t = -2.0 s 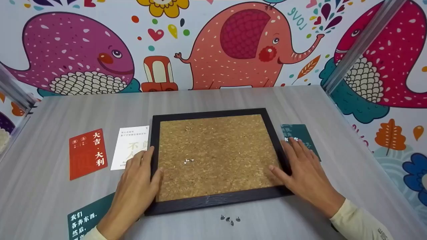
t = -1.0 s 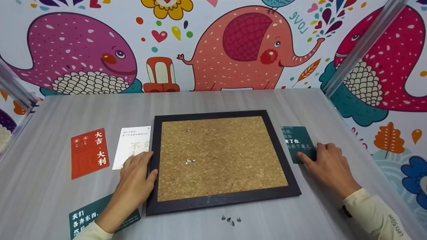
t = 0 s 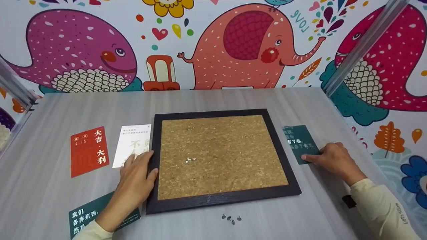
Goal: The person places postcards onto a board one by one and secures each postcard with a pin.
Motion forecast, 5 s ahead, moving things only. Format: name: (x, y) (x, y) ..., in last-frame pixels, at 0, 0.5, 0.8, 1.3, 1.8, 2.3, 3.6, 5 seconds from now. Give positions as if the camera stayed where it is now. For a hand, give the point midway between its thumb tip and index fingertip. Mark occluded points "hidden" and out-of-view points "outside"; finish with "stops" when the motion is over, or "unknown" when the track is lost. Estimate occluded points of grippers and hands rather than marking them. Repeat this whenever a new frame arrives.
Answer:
small dark teal postcard: (301, 143) (304, 141) (305, 145) (305, 140) (293, 139) (283, 139) (261, 138) (235, 140)
right hand: (311, 160) (319, 150) (322, 155) (321, 153) (307, 153) (298, 153) (276, 153) (251, 154)

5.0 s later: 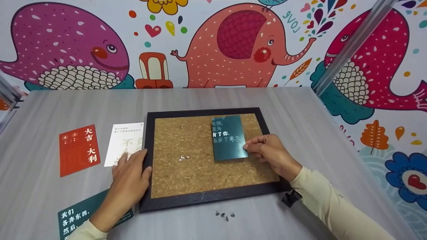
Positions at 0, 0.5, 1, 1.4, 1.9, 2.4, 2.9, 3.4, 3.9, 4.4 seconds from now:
small dark teal postcard: (229, 137) (220, 138) (214, 139) (210, 140) (203, 140) (201, 139) (195, 138) (192, 139) (190, 139) (185, 139)
right hand: (244, 152) (235, 151) (230, 152) (226, 153) (219, 152) (215, 151) (210, 150) (207, 150) (205, 150) (200, 150)

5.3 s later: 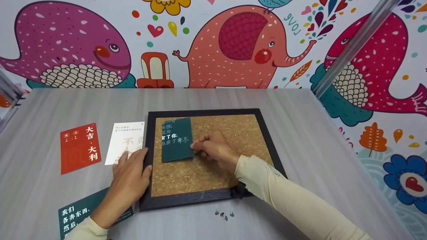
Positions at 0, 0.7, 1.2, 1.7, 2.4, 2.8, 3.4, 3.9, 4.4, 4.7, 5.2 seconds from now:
right hand: (192, 150) (190, 154) (189, 153) (189, 154) (195, 151) (197, 158) (212, 176) (221, 190) (232, 202) (235, 209) (233, 215)

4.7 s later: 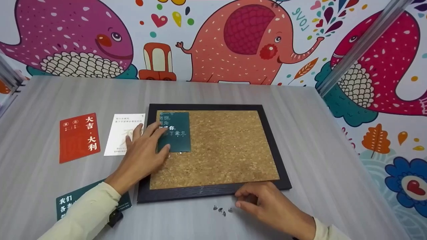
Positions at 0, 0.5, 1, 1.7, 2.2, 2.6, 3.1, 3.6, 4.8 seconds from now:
metal thumbtack: (230, 210) (230, 210) (230, 210) (231, 210) (230, 194) (221, 176) (215, 158) (213, 150) (207, 136)
right hand: (234, 205) (231, 211) (228, 217) (229, 216) (229, 198) (221, 180) (216, 163) (212, 153) (206, 140)

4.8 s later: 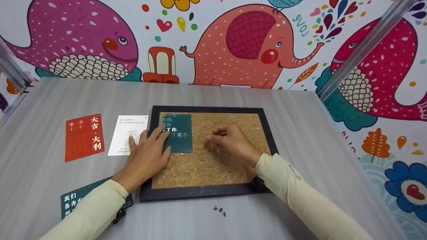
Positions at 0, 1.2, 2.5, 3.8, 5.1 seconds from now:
metal thumbtack: (208, 137) (203, 129) (194, 121) (189, 116) (189, 116)
right hand: (207, 142) (203, 132) (196, 124) (189, 120) (191, 120)

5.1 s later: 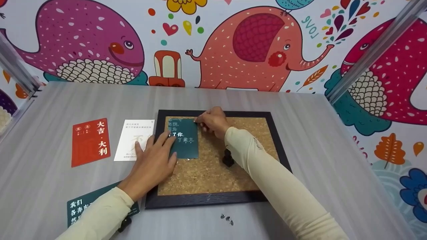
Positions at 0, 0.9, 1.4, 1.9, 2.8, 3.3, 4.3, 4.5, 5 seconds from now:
right hand: (197, 125) (196, 125) (195, 123) (197, 125) (220, 129) (233, 136) (259, 151) (263, 152) (273, 153)

